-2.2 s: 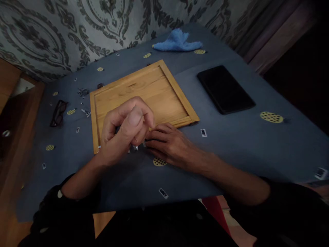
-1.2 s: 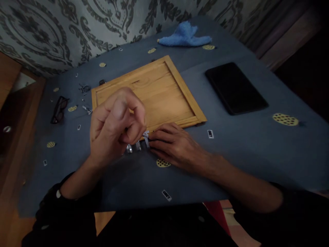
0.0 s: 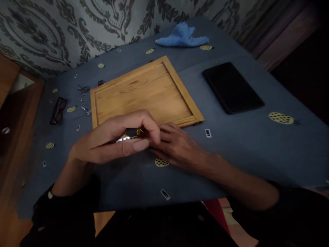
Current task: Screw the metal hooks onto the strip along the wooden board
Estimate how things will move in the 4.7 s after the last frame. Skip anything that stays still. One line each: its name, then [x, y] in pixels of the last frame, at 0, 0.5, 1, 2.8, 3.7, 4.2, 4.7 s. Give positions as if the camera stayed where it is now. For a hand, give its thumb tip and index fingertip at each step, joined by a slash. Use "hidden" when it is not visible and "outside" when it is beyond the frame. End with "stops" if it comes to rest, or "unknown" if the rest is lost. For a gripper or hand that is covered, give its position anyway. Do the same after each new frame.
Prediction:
yellow-handled screwdriver: [135, 132] [133, 131] [131, 127] [118, 129] [128, 137] hidden hidden
left hand: [154, 142]/[159, 144] [142, 141]/[145, 136] [149, 130]/[140, 129] [120, 133]/[117, 133] [130, 138]/[126, 141] unknown

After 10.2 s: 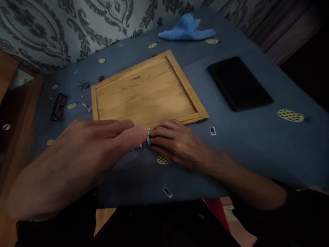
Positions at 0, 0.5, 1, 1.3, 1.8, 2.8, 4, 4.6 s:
yellow-handled screwdriver: hidden [118, 124] [117, 94] [121, 104] [130, 106] stops
silver metal hook: [87, 106] [87, 106] [87, 106] [87, 106] [87, 106] hidden [121, 124] [130, 175]
left hand: [135, 143]/[135, 151] [121, 134]/[119, 125] [121, 100]/[120, 96] [120, 109]/[116, 108] [89, 93]/[88, 88] [84, 103]/[84, 100] [133, 108]/[124, 103] [160, 131]/[151, 117]
right hand: [151, 146]/[148, 145] [150, 146]/[149, 144] [151, 147]/[150, 145] [151, 146]/[149, 145] [152, 144]/[148, 146] [155, 119]/[153, 123] [154, 129]/[140, 112] [153, 134]/[140, 129]

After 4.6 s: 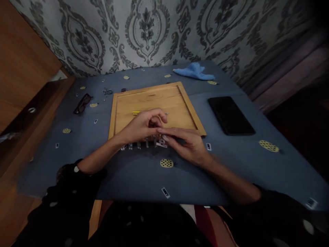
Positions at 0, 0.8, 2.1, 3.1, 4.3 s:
silver metal hook: [162, 142] [173, 142] [168, 143] [164, 139] [163, 140]
left hand: [173, 131]/[164, 124] [149, 119]/[145, 117] [163, 137]/[161, 136] [163, 148]/[161, 138] [165, 149]/[161, 137]
right hand: [164, 136]/[155, 130] [172, 137]/[170, 139] [163, 145]/[169, 148] [163, 144]/[164, 147] [169, 147]/[162, 143]

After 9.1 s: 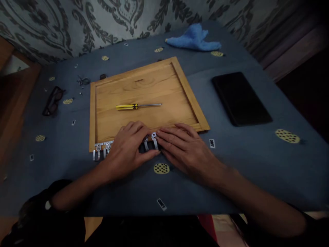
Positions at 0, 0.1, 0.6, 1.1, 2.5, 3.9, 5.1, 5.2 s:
left hand: [158, 149]/[154, 137] [159, 149]/[153, 137] [158, 149]/[153, 139] [159, 150]/[154, 137] [152, 153]/[144, 139] [81, 91]/[77, 86] unknown
right hand: [163, 148]/[153, 140] [163, 148]/[153, 142] [164, 147]/[153, 144] [166, 146]/[153, 133] [161, 150]/[147, 143] [160, 147]/[143, 141] stops

